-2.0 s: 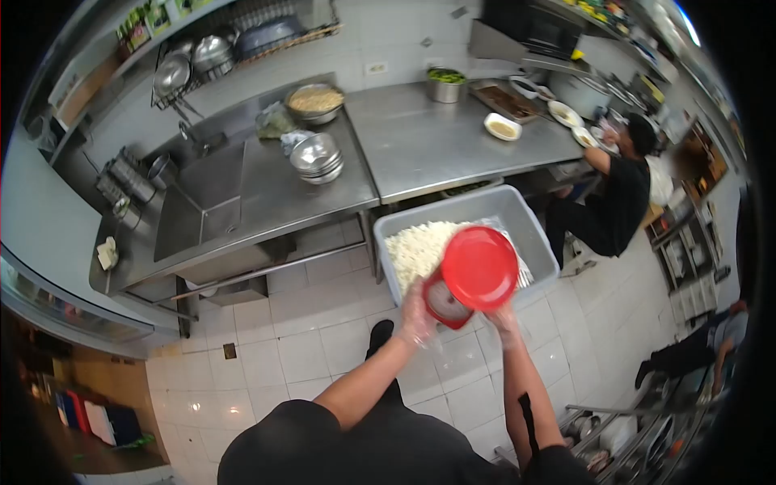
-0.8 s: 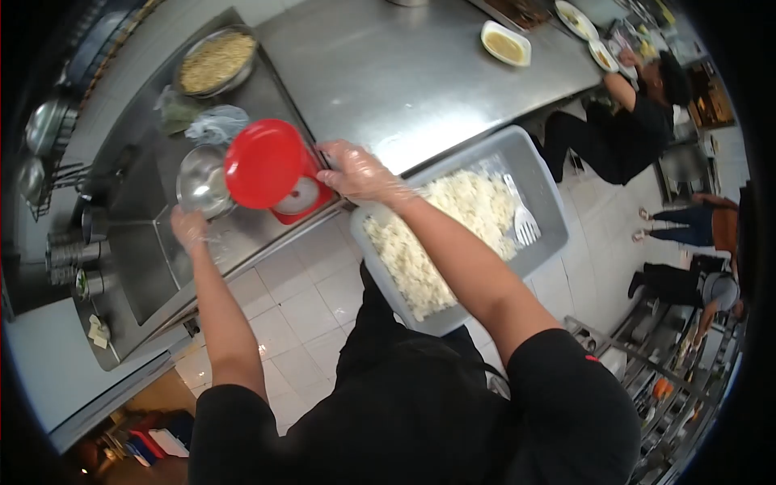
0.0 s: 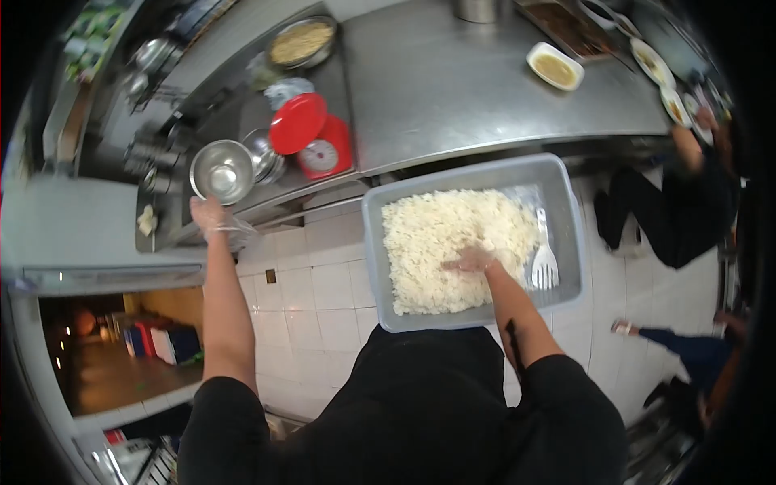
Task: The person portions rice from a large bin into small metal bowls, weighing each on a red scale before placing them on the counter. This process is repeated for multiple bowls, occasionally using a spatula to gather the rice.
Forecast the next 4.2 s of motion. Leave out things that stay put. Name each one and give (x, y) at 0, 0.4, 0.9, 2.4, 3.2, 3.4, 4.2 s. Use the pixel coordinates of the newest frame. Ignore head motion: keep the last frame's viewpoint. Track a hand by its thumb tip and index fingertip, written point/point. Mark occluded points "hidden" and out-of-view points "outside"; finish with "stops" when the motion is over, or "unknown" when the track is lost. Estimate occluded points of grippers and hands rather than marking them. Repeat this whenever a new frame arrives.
small metal bowl: (222, 172) (341, 255) (425, 242) (425, 248) (417, 251) (375, 211) (291, 125)
left hand: (213, 192)/(208, 193) (318, 272)/(311, 275) (405, 253)/(405, 243) (405, 262)/(399, 254) (399, 268)/(389, 264) (356, 235)/(349, 231) (279, 148)/(278, 142)
right hand: (449, 269)/(453, 259) (445, 283)/(440, 289) (427, 235)/(422, 213) (439, 243)/(429, 227) (412, 253)/(410, 222) (385, 218)/(380, 181) (475, 297)/(475, 291)

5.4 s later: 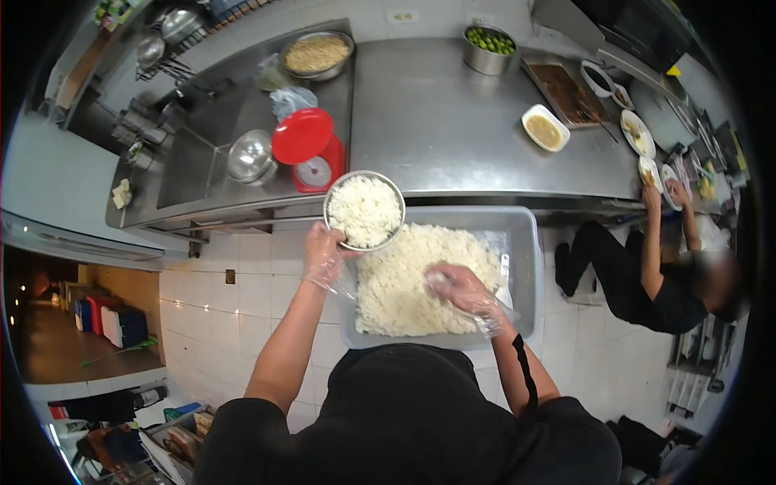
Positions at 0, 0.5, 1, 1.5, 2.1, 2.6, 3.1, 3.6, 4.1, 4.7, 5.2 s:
small metal bowl: (364, 211) (407, 243) (407, 249) (409, 246) (418, 189) (403, 103) (407, 39) stops
small metal bowl: (250, 156) (250, 156) (250, 156) (250, 156) (250, 156) (250, 156) (250, 155) (250, 156) (248, 156) (226, 160) (414, 271)
left hand: (340, 229)/(333, 224) (388, 261)/(383, 255) (388, 266)/(384, 258) (387, 263)/(382, 258) (390, 205)/(384, 203) (257, 192)/(259, 196) (230, 180)/(227, 175) (228, 174)/(222, 175) (224, 163)/(223, 167) (209, 174)/(212, 171) (389, 276)/(380, 267)
right hand: (432, 284)/(429, 275) (413, 261)/(414, 256) (428, 241)/(428, 231) (455, 265)/(456, 251) (390, 196)/(385, 166) (363, 95)/(370, 78) (379, 253)/(394, 248) (383, 298)/(394, 295) (403, 309)/(395, 316) (451, 281)/(442, 276) (457, 249)/(448, 245)

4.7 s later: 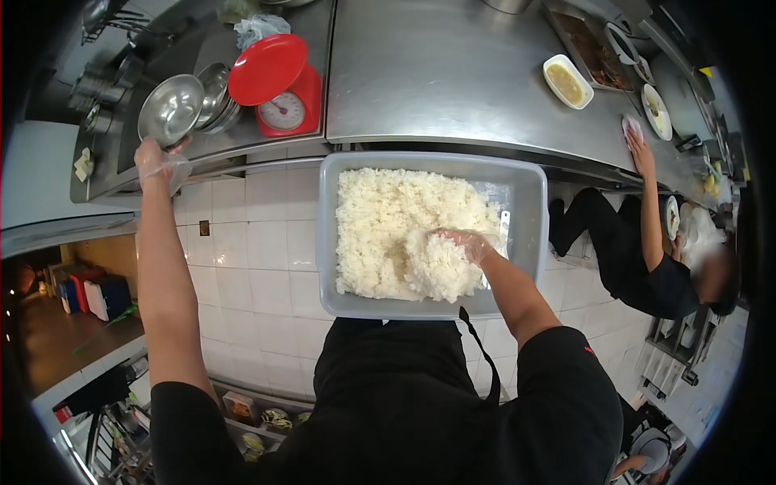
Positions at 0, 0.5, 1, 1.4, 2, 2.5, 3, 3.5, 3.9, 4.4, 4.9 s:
small metal bowl: (171, 110) (407, 232) (416, 234) (375, 226) (375, 224) (380, 229) (374, 216) (256, 67) (255, 69) (253, 71) (257, 64)
left hand: (154, 131)/(160, 126) (376, 235)/(365, 223) (391, 239)/(386, 229) (353, 234)/(349, 225) (353, 228)/(351, 214) (357, 237)/(348, 229) (354, 230)/(347, 218) (246, 100)/(246, 86) (238, 96)/(236, 87) (220, 99)/(223, 95) (241, 98)/(235, 85)
right hand: (448, 240)/(435, 233) (458, 206)/(446, 199) (433, 229)/(425, 211) (432, 251)/(436, 230) (359, 236)/(353, 214) (409, 232)/(411, 229) (381, 215)/(398, 175) (412, 207)/(416, 195) (430, 284)/(430, 268) (442, 279)/(440, 269) (464, 262)/(460, 254)

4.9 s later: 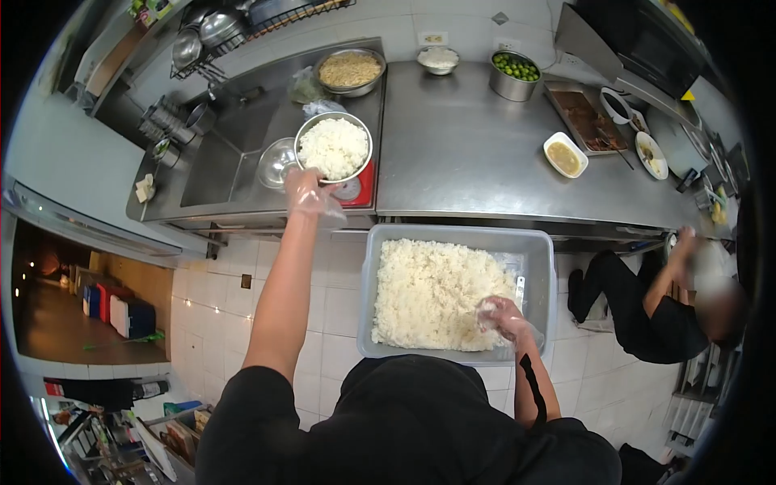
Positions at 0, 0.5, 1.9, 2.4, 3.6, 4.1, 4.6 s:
small metal bowl: (333, 147) (432, 238) (325, 151) (325, 152) (452, 88) stops
small metal bowl: (279, 162) (279, 162) (279, 162) (279, 162) (279, 162) (273, 165) (254, 164)
left hand: (320, 169)/(315, 159) (410, 250)/(401, 241) (315, 169)/(313, 159) (307, 169)/(306, 164) (292, 144)/(288, 144) (255, 186)/(253, 186) (238, 182)/(233, 178)
right hand: (480, 311)/(477, 305) (453, 245)/(450, 230) (467, 336)/(464, 329) (468, 335)/(466, 328) (470, 267)/(471, 257) (447, 290)/(451, 293) (454, 316)/(451, 321)

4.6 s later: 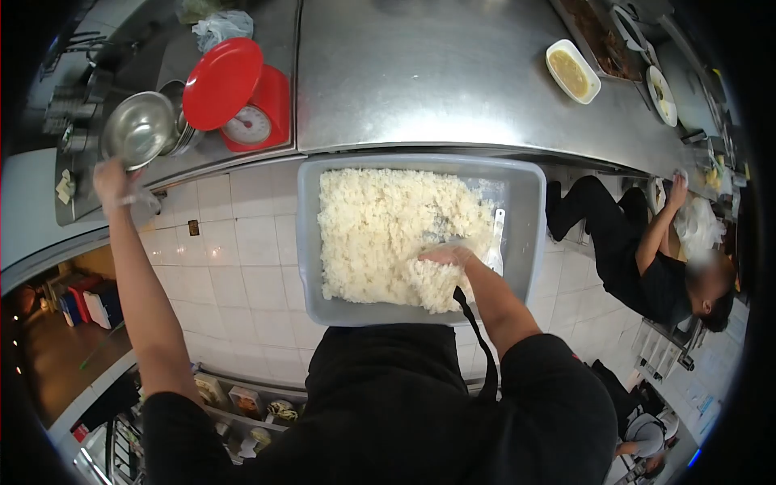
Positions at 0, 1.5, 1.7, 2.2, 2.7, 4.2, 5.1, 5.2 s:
small metal bowl: (138, 130) (375, 231) (391, 239) (397, 242) (396, 229) (206, 92) (404, 237) (403, 214)
left hand: (125, 163)/(119, 159) (352, 243)/(347, 233) (369, 252)/(360, 245) (369, 257)/(359, 248) (369, 252)/(362, 238) (174, 138)/(179, 126) (371, 237)/(362, 234) (367, 221)/(357, 215)
right hand: (419, 256)/(417, 256) (433, 263)/(431, 241) (400, 232)/(408, 203) (379, 227)/(372, 213) (381, 230)/(399, 188) (435, 282)/(436, 264) (390, 222)/(391, 218) (416, 198)/(417, 192)

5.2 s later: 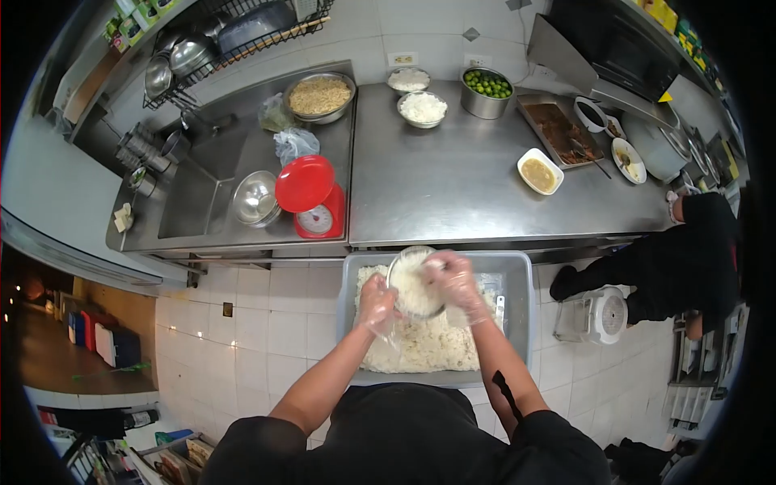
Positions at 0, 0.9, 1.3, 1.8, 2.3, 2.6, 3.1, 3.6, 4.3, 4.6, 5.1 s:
small metal bowl: (420, 283) (384, 123) stops
small metal bowl: (257, 198) (244, 199) (244, 199) (283, 294) (420, 308) (418, 309) (404, 302) (417, 304) (411, 302) stops
left hand: (395, 287)/(389, 283) (230, 209)/(222, 209) (224, 218)/(219, 215) (266, 301)/(260, 296) (397, 311)/(397, 304) (399, 312)/(397, 306) (387, 313)/(383, 303) (395, 315)/(392, 304) (388, 314)/(384, 305) (386, 312)/(381, 301) (386, 318)/(381, 302)
right hand: (427, 267)/(428, 263) (455, 272)/(459, 270) (421, 327)/(426, 328) (432, 332)/(425, 338) (424, 289)/(432, 283) (427, 317)/(429, 297) (437, 310)/(432, 296) (403, 312)/(398, 308) (404, 308)/(401, 306) (395, 302)/(397, 275) (387, 312)/(380, 288)

